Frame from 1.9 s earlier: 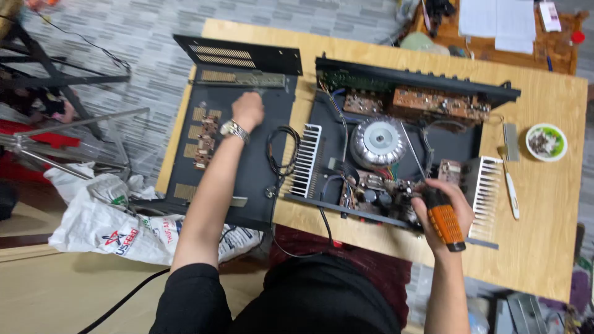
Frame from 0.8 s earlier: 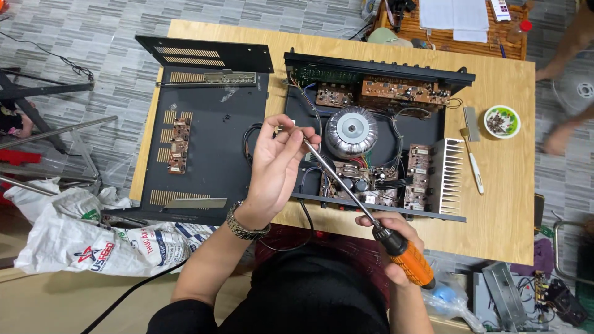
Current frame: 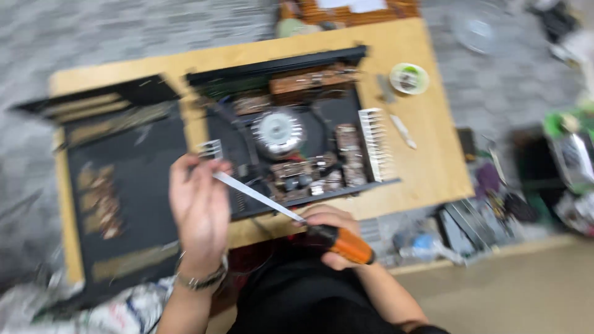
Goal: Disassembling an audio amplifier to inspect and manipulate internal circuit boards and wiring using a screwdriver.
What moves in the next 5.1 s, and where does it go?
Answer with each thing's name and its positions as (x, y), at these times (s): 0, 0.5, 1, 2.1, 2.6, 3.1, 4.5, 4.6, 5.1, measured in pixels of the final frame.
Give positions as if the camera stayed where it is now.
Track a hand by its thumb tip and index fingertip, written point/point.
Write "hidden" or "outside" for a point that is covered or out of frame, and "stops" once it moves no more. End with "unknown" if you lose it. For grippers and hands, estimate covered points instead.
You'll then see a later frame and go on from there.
long screwdriver with orange and black handle: (336, 239) (325, 257) (316, 266) (302, 238) (260, 195) (231, 160) (256, 142) stops
left hand: (204, 170)/(194, 161) (193, 168)/(188, 156) (184, 166)/(193, 154) (250, 208)/(256, 189) (264, 216)/(257, 180) (224, 172)/(226, 150) (246, 148)/(247, 133) (247, 147)/(248, 132) (251, 150)/(253, 134)
right hand: (326, 264)/(308, 223) (304, 273)/(292, 238) (291, 281)/(286, 250) (276, 215)/(293, 196) (274, 167)/(255, 161) (247, 151)/(238, 144) (273, 142)/(267, 135) (274, 145)/(267, 135) (276, 149)/(271, 135)

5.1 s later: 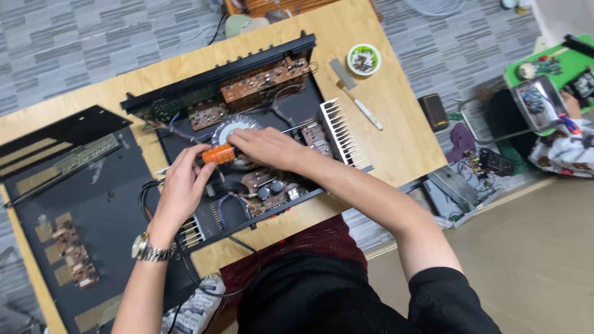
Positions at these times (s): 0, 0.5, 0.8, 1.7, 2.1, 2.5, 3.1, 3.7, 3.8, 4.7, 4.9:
left hand: (213, 166)/(211, 148) (215, 163)/(211, 148) (209, 156)/(214, 153) (216, 162)/(211, 152) (217, 163)/(203, 143) (216, 165)/(215, 162) (212, 162)/(211, 148) (212, 157)/(209, 145) (216, 163)/(211, 146) (219, 164)/(214, 145) (224, 164)/(212, 143)
right hand: (242, 157)/(233, 144) (241, 156)/(233, 141) (241, 156)/(232, 139) (232, 166)/(236, 144) (231, 161)/(241, 142) (230, 168)/(238, 145) (228, 165)/(231, 142) (234, 160)/(232, 139) stops

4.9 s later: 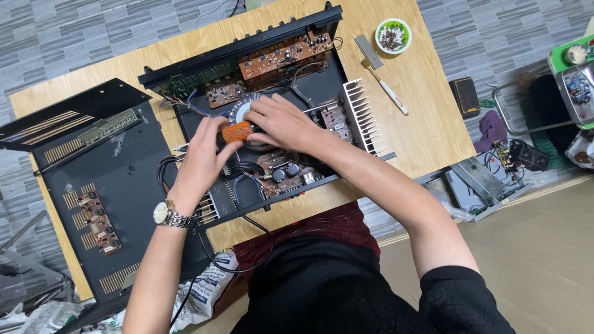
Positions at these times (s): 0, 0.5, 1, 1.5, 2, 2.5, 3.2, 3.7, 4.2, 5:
left hand: (241, 144)/(229, 122) (241, 141)/(234, 120) (239, 144)/(230, 125) (240, 145)/(231, 125) (240, 143)/(234, 125) (242, 147)/(238, 124) (240, 145)/(238, 124) (245, 146)/(240, 123) stops

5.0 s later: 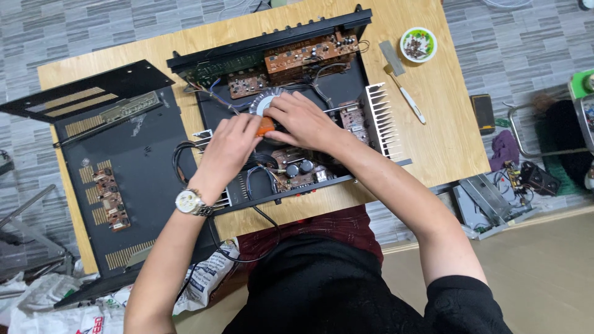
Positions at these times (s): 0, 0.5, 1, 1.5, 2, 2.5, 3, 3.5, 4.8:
left hand: (260, 139)/(261, 119) (256, 132)/(250, 124) (260, 132)/(252, 120) (261, 134)/(254, 117) (258, 133)/(253, 116) (258, 138)/(255, 118) (261, 137)/(251, 112) (259, 134)/(252, 115) (261, 136)/(256, 115)

